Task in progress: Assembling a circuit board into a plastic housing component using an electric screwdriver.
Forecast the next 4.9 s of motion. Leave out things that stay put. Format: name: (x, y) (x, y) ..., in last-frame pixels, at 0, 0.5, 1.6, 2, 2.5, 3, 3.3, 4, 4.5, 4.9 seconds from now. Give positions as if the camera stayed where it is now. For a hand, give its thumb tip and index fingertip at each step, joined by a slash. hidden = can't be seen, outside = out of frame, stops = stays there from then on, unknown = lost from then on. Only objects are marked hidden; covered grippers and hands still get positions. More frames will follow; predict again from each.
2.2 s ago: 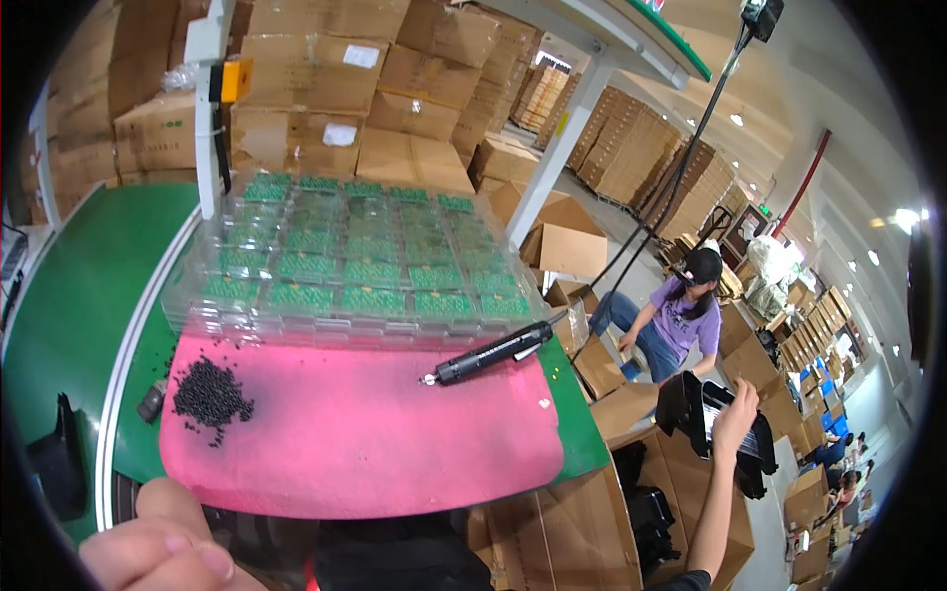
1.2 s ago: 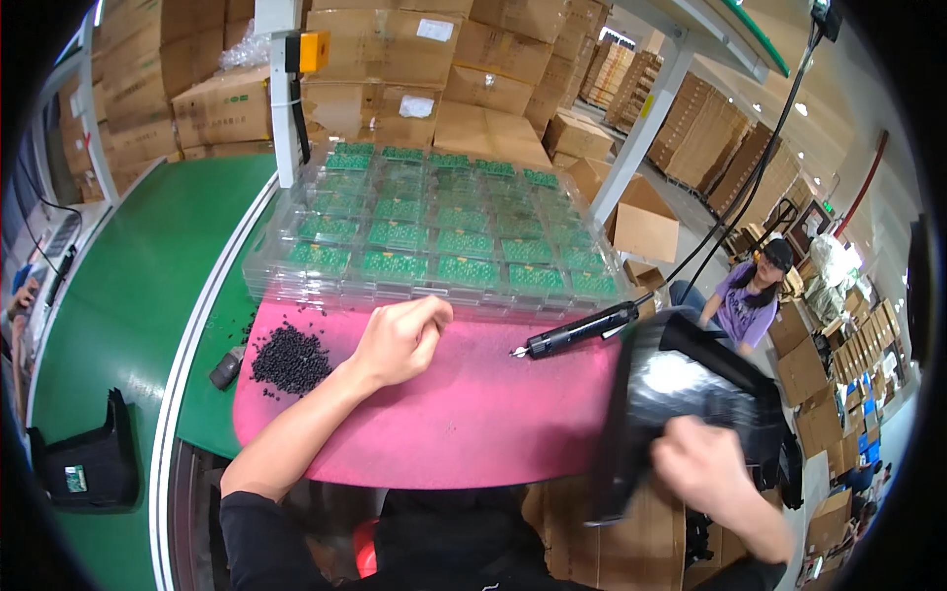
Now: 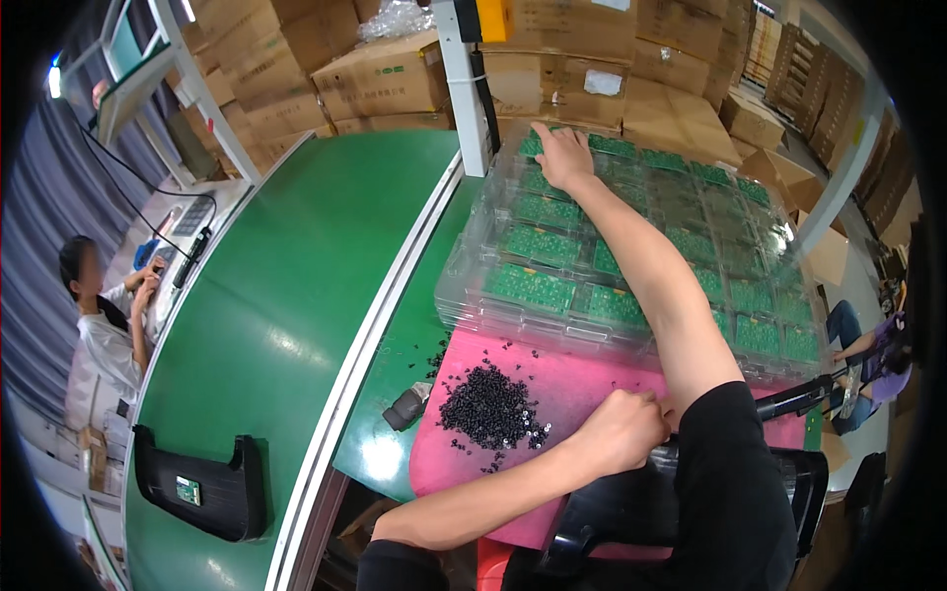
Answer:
black plastic housing: (658, 499) (669, 501) (686, 499) (671, 494) stops
green circuit board: (542, 143) (722, 294) (715, 494) (716, 495) stops
black electric screwdriver: (796, 397) (796, 397) (796, 397) (796, 397) (796, 397) (787, 382) (828, 422) (831, 520) (818, 531) (812, 536)
pinch of small black screws: hidden hidden hidden hidden hidden hidden hidden (748, 501) (734, 499) (724, 497)
left hand: (650, 438)/(654, 427) (633, 446)/(640, 410) (669, 515)/(691, 472) (678, 508)/(702, 465) (522, 436)/(551, 410) (516, 418)/(531, 409) (595, 424)/(601, 412) (736, 494)/(746, 488) (723, 497)/(752, 470) (707, 500)/(741, 467)
right hand: (539, 157)/(536, 123) (713, 310)/(729, 199) (720, 517)/(740, 477) (728, 516)/(747, 472) (844, 414)/(848, 390) (808, 352)/(794, 346) (876, 394)/(852, 367) unknown

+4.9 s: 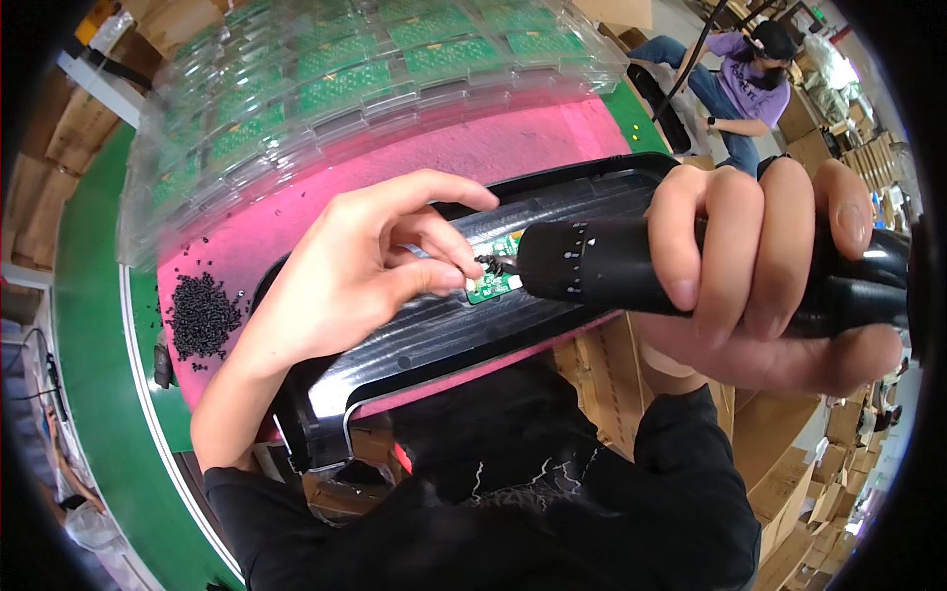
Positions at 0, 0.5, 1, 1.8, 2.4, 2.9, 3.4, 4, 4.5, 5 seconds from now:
green circuit board: (496, 272) (512, 262) (511, 265) (459, 283) stops
black electric screwdriver: (710, 269) (700, 155) (682, 128) (677, 241) (685, 247) (664, 233) (642, 170) (600, 115) (647, 237) (663, 267)
pinch of small black screws: (485, 262) hidden hidden (477, 266) (482, 255) hidden hidden hidden (467, 249) (472, 285)
left hand: (456, 279)/(481, 208) (436, 284)/(462, 258) (415, 295)/(462, 266) (473, 287)/(485, 233) (468, 258)/(481, 223) (435, 228)/(445, 214) (435, 210)/(432, 198) (440, 236)/(432, 224) (462, 259)/(466, 240) (464, 293)/(459, 273)
right hand: (877, 370)/(850, 210) (692, 137)/(638, 113) (637, 128)/(602, 113) (848, 295)/(776, 159) (859, 344)/(816, 190) (814, 373)/(693, 162) (560, 198)/(510, 149) (436, 171)/(463, 167) (848, 354)/(669, 147) (797, 360)/(692, 222)

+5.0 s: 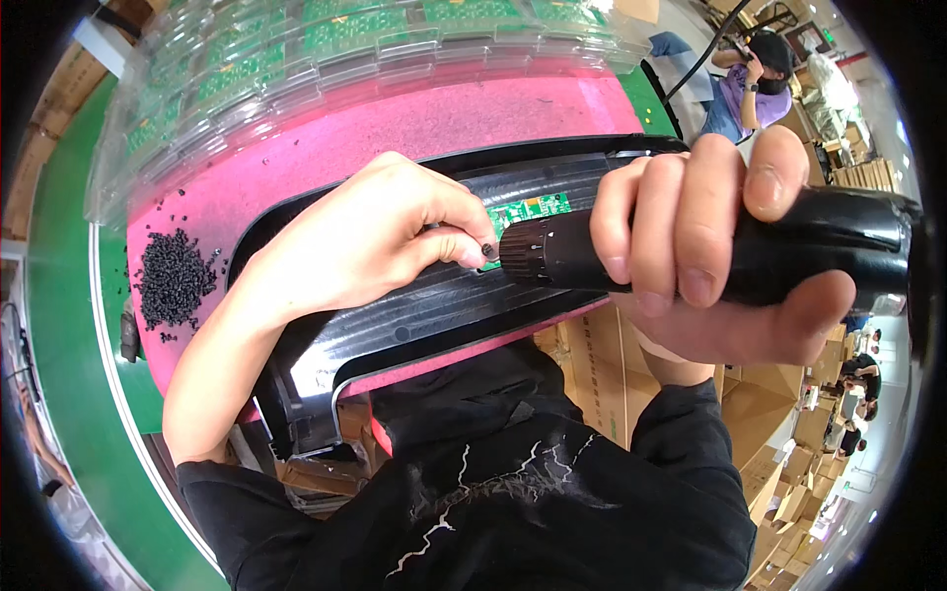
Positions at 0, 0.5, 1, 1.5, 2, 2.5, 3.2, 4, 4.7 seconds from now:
black electric screwdriver: (703, 248) (699, 220) (661, 218) (659, 194) (666, 181) (660, 163) (684, 197) (716, 239) (760, 233)
left hand: (480, 259)/(474, 237) (481, 215)/(473, 210) (483, 188)/(454, 182) (476, 221)/(461, 202) (473, 224)/(457, 214) (472, 231)/(461, 222) (458, 244)/(444, 229) (457, 255)/(447, 234) (482, 258)/(494, 214)
right hand: (848, 344)/(796, 200) (783, 266)/(654, 168) (629, 275)/(560, 173) (559, 298)/(542, 186) (525, 296)/(516, 179) (508, 305)/(493, 186) (534, 308)/(505, 188) (693, 329)/(618, 188) (819, 254)/(752, 161)

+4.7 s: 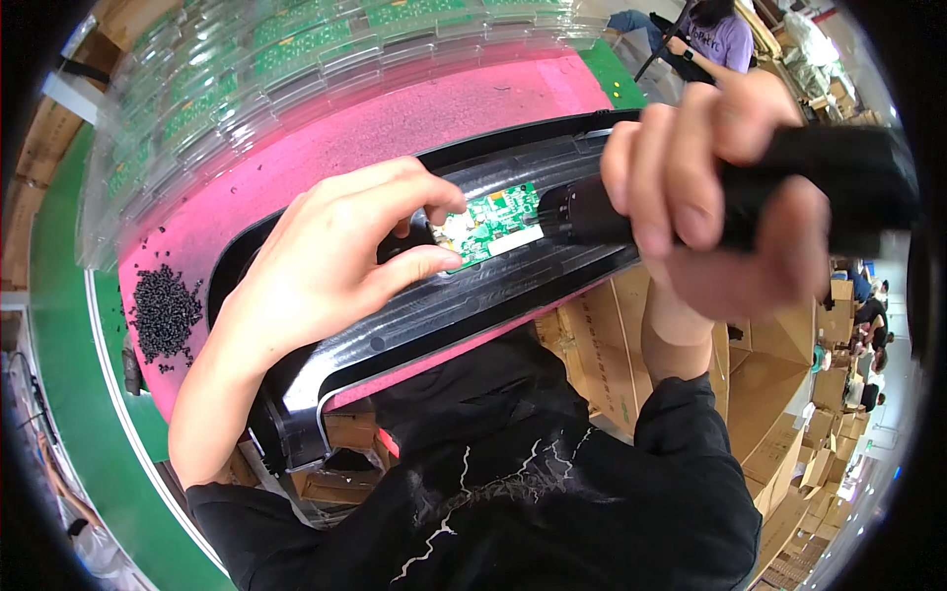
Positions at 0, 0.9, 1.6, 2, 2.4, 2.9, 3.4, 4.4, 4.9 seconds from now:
black plastic housing: (451, 266) (451, 266) (445, 242) (377, 252) (45, 432) (79, 445) (103, 498) stops
black plastic housing: (812, 228) (812, 228) (812, 228) (779, 193) (777, 192) (720, 91) (467, 242) (449, 270) (454, 252)
green circuit board: (490, 228) (490, 228) (490, 228) (355, 263) hidden (67, 485) (109, 514) stops
green circuit board: hidden hidden hidden hidden outside outside outside outside (358, 50)
black electric screwdriver: (718, 195) (693, 105) (526, 60) stops
left hand: (443, 259)/(450, 212) (417, 269)/(421, 231) (310, 231)/(288, 215) (161, 390)/(151, 359) (106, 494)/(93, 476) (70, 470)/(71, 458) (319, 220)/(299, 186) (317, 239)/(291, 246) (342, 186)/(374, 95)
right hand: (804, 213)/(703, 111) (669, 109)/(600, 83) (818, 125)/(797, 160) (797, 232)/(806, 199) (800, 220)/(807, 201) (757, 206)/(743, 156) (483, 286)/(437, 278) outside (368, 58)/outside

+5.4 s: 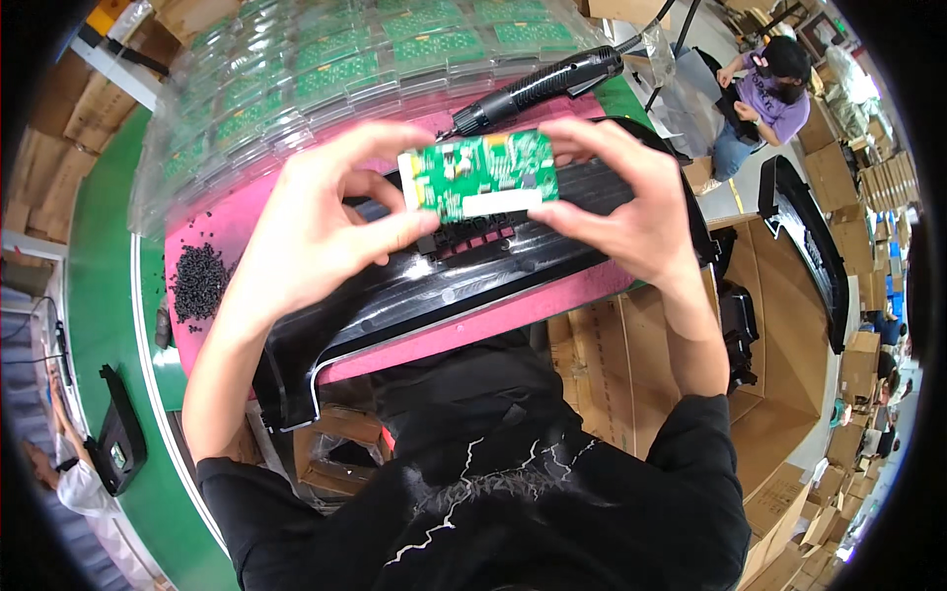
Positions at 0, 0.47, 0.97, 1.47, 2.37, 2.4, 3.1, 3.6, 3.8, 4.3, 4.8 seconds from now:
black plastic housing: (466, 266) (460, 268) (459, 270) (444, 269) stops
green circuit board: (479, 176) (466, 230) stops
black electric screwdriver: (536, 90) (536, 90) (536, 90) (536, 90) (515, 34) (521, 28) (598, 40) (539, 59) (581, 93) (609, 90) (578, 81)
pinch of small black screws: hidden hidden hidden hidden hidden hidden (417, 150) (399, 168) hidden hidden hidden
left hand: (426, 225)/(429, 135) (423, 274)/(418, 219) (421, 275)/(417, 217) (362, 229)/(348, 192) (308, 181)/(306, 168) (325, 182)/(321, 167) (397, 164)/(399, 141) (386, 180)/(378, 158) (370, 190)/(380, 171) (413, 253)/(412, 238) (402, 261)/(399, 252)
right hand: (541, 211)/(544, 133) (521, 248)/(509, 189) (519, 249)/(507, 189) (560, 215)/(550, 146) outside/(490, 2) outside (745, 6)/outside (649, 2)/outside (701, 10)/outside (606, 78)/(551, 66) (553, 73)/(523, 75)

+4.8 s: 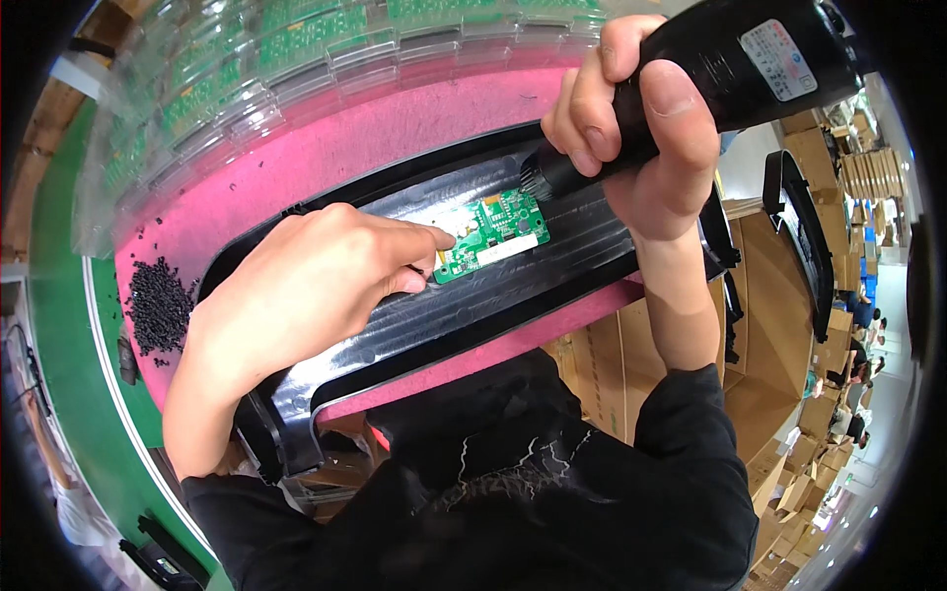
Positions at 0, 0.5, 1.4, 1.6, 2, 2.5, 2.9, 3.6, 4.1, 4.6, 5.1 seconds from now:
black electric screwdriver: (688, 92) (710, 193) (706, 247) (672, 145) (580, 112) (571, 136) (670, 267) (775, 378) (790, 220) (739, 159) (732, 139)
pinch of small black screws: hidden hidden (457, 204) (461, 206) (467, 210) (475, 215) (481, 219) (463, 238) hidden hidden hidden
left hand: (409, 278)/(405, 268) (434, 257)/(429, 243) (438, 214)/(445, 204) (408, 162)/(403, 152) (379, 143)/(354, 152) (406, 199)/(401, 180) (454, 242)/(453, 212) (443, 249)/(451, 227) (221, 168)/(211, 148) (146, 255)/(141, 246) (150, 238)/(143, 238)
right hand: (672, 78)/(610, 63) (846, 254)/(746, 119) (889, 426)/(906, 213) (858, 260)/(613, 53) (567, 122)/(454, 84) (704, 117)/(511, 53) unknown

